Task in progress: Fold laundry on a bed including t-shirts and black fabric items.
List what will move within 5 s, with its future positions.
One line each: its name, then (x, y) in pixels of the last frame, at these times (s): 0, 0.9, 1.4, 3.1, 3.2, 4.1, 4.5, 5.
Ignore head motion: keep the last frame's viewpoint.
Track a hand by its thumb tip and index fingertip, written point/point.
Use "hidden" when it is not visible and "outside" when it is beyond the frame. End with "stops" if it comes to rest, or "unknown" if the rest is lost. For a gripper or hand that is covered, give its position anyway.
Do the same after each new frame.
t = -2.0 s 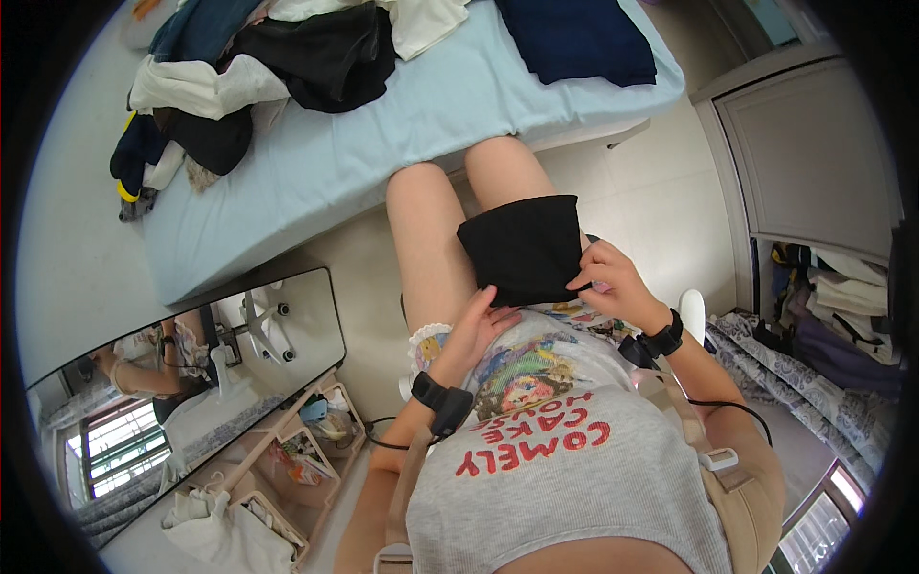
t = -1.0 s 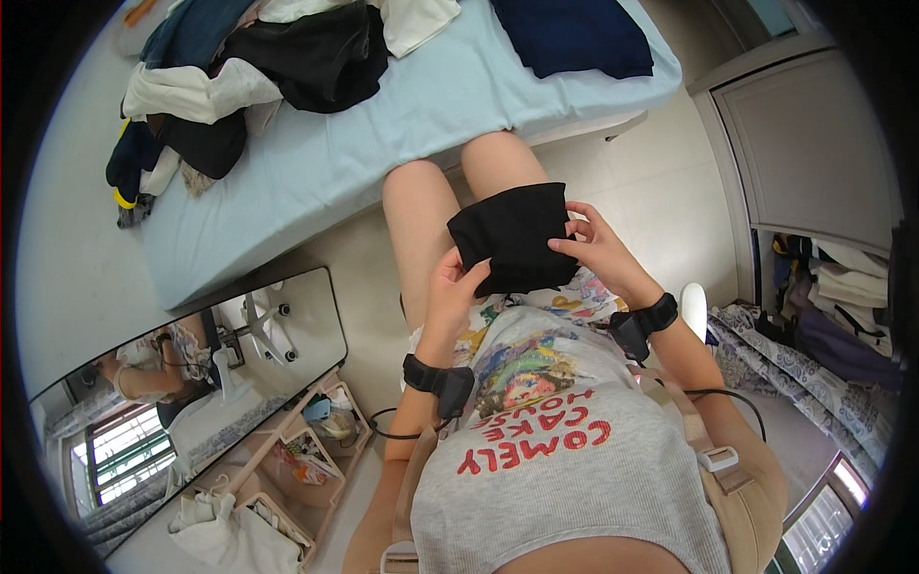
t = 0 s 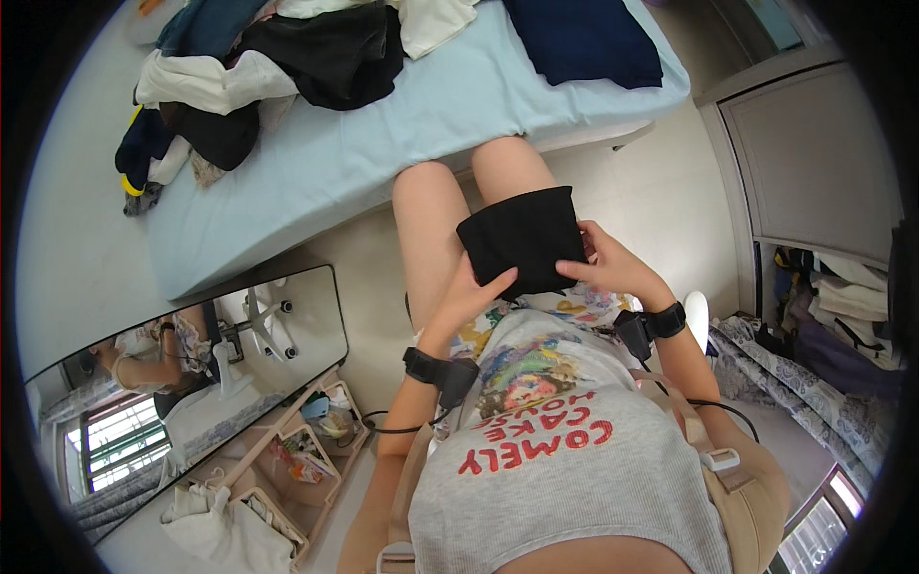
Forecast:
small folded black garment: (524, 243) (531, 242) (524, 247) (532, 229) (533, 229) (549, 239) (550, 243) (549, 250)
left hand: (508, 265)/(493, 236) (524, 280)/(483, 233) (524, 307)/(519, 250) (506, 189)/(499, 185) (507, 189)/(499, 183) (525, 211)/(503, 202) (523, 213)/(509, 184) (526, 210)/(520, 209)
right hand: (562, 263)/(572, 230) (566, 199)/(571, 189) (550, 251)/(559, 198) (537, 175)/(540, 162) (534, 177)/(537, 163) (564, 191)/(575, 160) (580, 225)/(579, 219) (564, 203)/(565, 207)

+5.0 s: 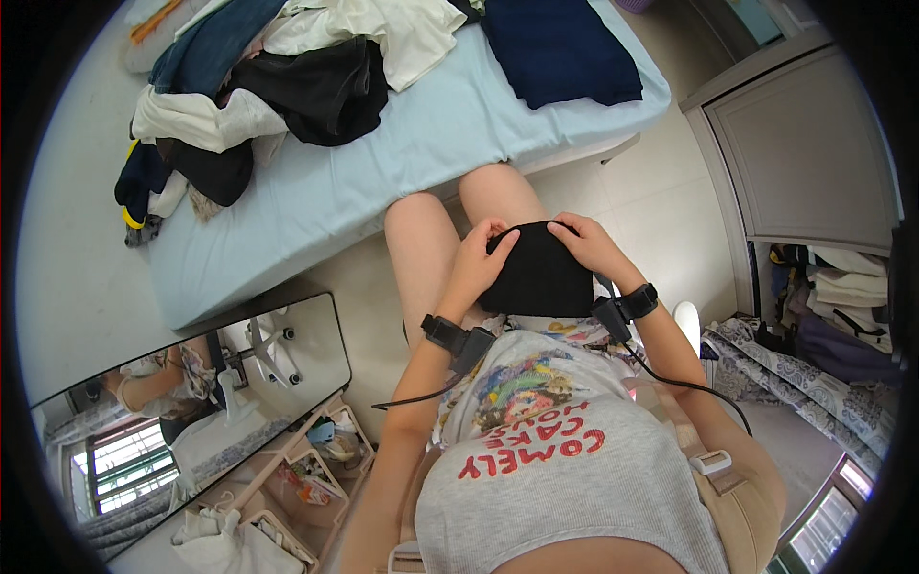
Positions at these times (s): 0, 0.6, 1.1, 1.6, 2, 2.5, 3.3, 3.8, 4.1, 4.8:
small folded black garment: (538, 271) (535, 272) (539, 273) (544, 275) (543, 272) (441, 240) (258, 231) (198, 265) (204, 250) (204, 250)
white t-shirt with dog print: (401, 29) (401, 29) (401, 29) (401, 29) (401, 29) (401, 29) (401, 29) (401, 29) (401, 29) (395, 70)
left hand: (514, 234)/(508, 233) (512, 244)/(510, 244) (514, 241)/(512, 242) (509, 248)/(507, 255) (513, 259)/(500, 257) (405, 242)/(395, 218) (271, 250)/(278, 263) (214, 284)/(229, 292) (236, 280)/(248, 303) (363, 114)/(266, 118)
right hand: (551, 225)/(552, 228) (564, 248)/(568, 233) (568, 240)/(570, 242) (572, 237)/(577, 232) (569, 237)/(574, 234) (515, 186)/(514, 162) (519, 138)/(516, 126) (286, 146)/(279, 119) (404, 18)/outside (660, 171)/(645, 152)

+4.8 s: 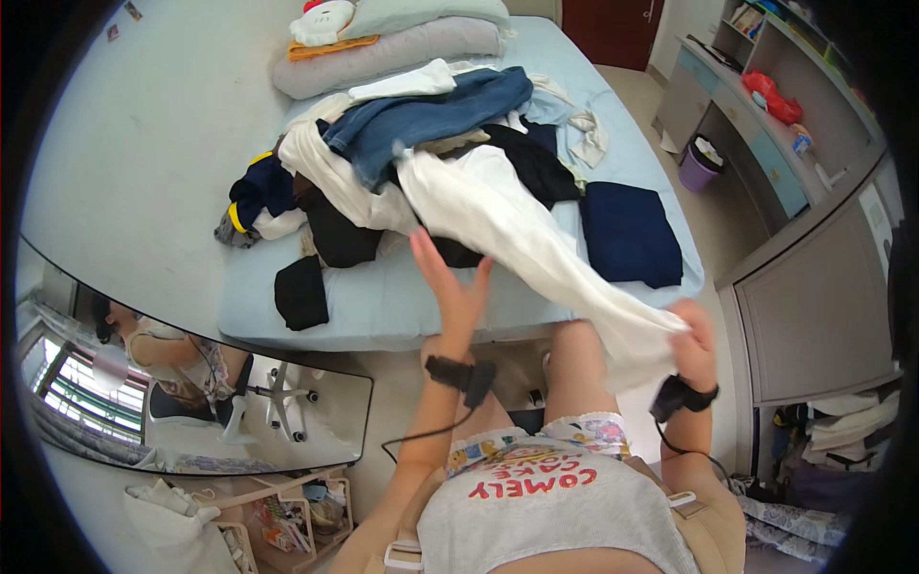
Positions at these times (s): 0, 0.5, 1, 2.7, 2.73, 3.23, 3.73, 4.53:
white t-shirt with dog print: (534, 247) (610, 331) (548, 289) (522, 268) (534, 273) (535, 410) (513, 362) (521, 364)
left hand: (486, 256)/(424, 229) (527, 274)/(539, 261) (395, 199)/(403, 188) (68, 276)/(103, 225) (59, 300)/(87, 246) (321, 329)/(330, 306) (420, 264)/(412, 263) (424, 435)/(423, 425)
right hand: (664, 335)/(657, 323) (758, 280)/(752, 263) (698, 243)/(700, 235) (857, 185)/(842, 154) (873, 198)/(859, 163) (721, 277)/(717, 270) (577, 244)/(580, 233) (622, 411)/(616, 407)

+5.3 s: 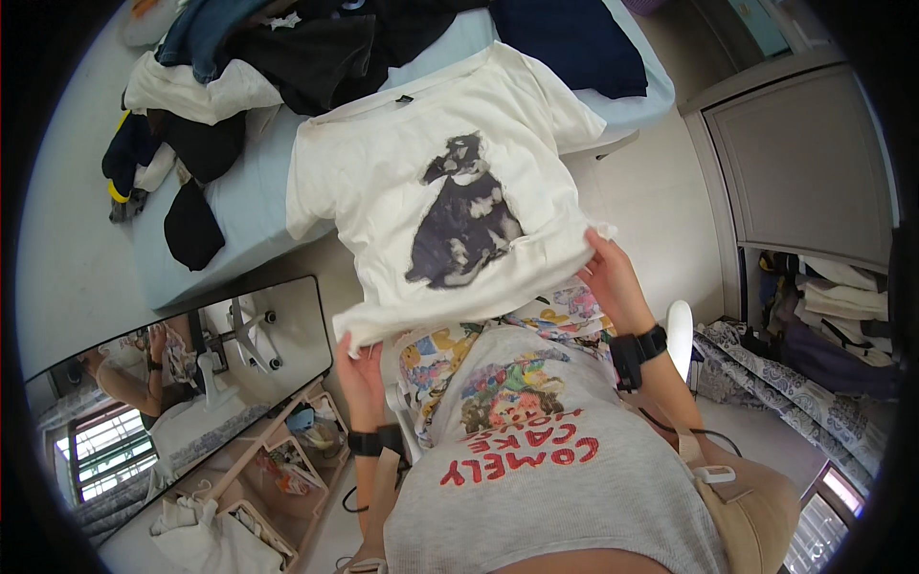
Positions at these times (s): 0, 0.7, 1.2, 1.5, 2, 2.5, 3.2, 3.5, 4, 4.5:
white t-shirt with dog print: (458, 202) (443, 187) (455, 216) (467, 228) stops
left hand: (354, 332)/(360, 323) (356, 311)/(353, 304) (383, 381)/(379, 379) (377, 410)/(379, 405) (375, 388)/(386, 383) (290, 214)/(281, 227) (283, 237)/(296, 230) (276, 247)/(286, 238) (323, 152)/(307, 149) (483, 69)/(497, 81)
right hand: (590, 234)/(577, 228) (531, 212)/(544, 191) (602, 249)/(607, 235) (638, 298)/(643, 281) (636, 317)/(624, 320) (587, 112)/(589, 126) (620, 112)/(605, 111) (625, 101)/(612, 94) (628, 94)/(616, 91) (596, 135)/(597, 127)

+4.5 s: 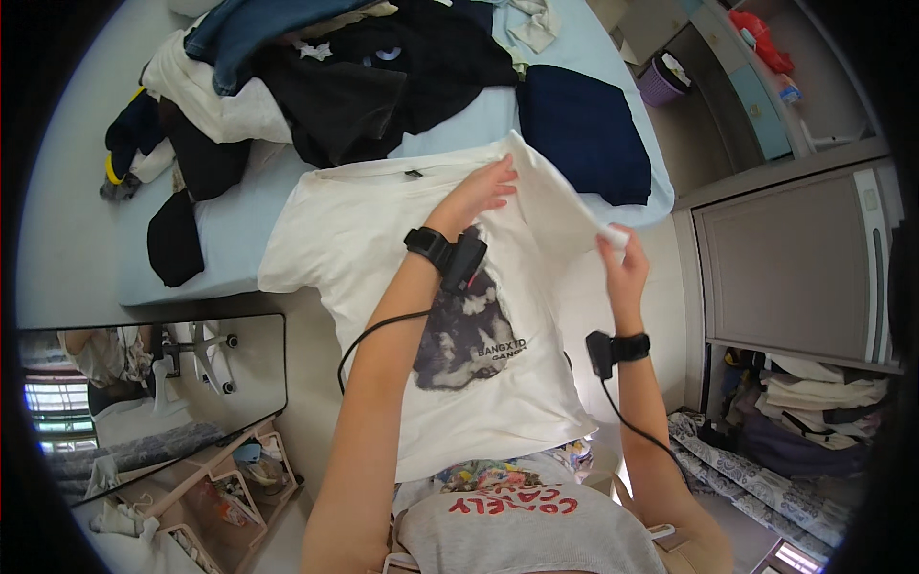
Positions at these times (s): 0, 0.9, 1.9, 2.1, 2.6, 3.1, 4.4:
white t-shirt with dog print: (459, 306) (446, 311) (438, 300) (436, 301) (431, 303) (445, 309) (445, 307)
left hand: (505, 155)/(514, 167) (477, 141)/(469, 131) (290, 275)/(289, 265) (275, 287)/(278, 277) (270, 304)/(270, 303) (403, 339)/(400, 325) (376, 350)/(362, 336)
right hand: (598, 242)/(601, 233) (488, 328)/(481, 311) (337, 185)/(343, 175) (321, 178)/(329, 172) (322, 149)/(321, 155) (368, 159)/(376, 148) (401, 206)/(417, 174)

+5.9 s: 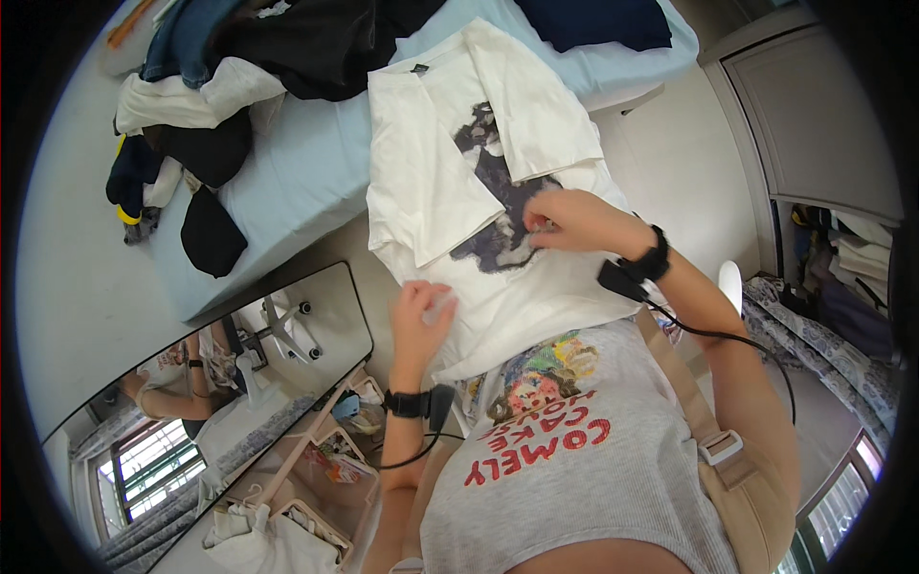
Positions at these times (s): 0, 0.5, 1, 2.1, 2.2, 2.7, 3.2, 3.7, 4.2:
white t-shirt with dog print: (495, 202) (505, 200) (504, 205) (509, 224) (516, 229) (521, 246) (523, 246) (521, 244) (513, 244)
left hand: (447, 301)/(443, 289) (491, 373)/(495, 359) (462, 377)/(463, 371) (365, 133)/(368, 124) (377, 160)/(381, 149) (437, 256)/(445, 241) (388, 169)/(369, 173) (361, 191)/(350, 190) (369, 197)/(347, 191)
right hand: (538, 242)/(538, 226) (610, 312)/(596, 305) (637, 321)/(631, 316) (522, 59)/(512, 52) (553, 85)/(547, 78) (593, 183)/(586, 175) (559, 102)/(567, 98) (572, 101)/(569, 91) (562, 99)/(567, 86)

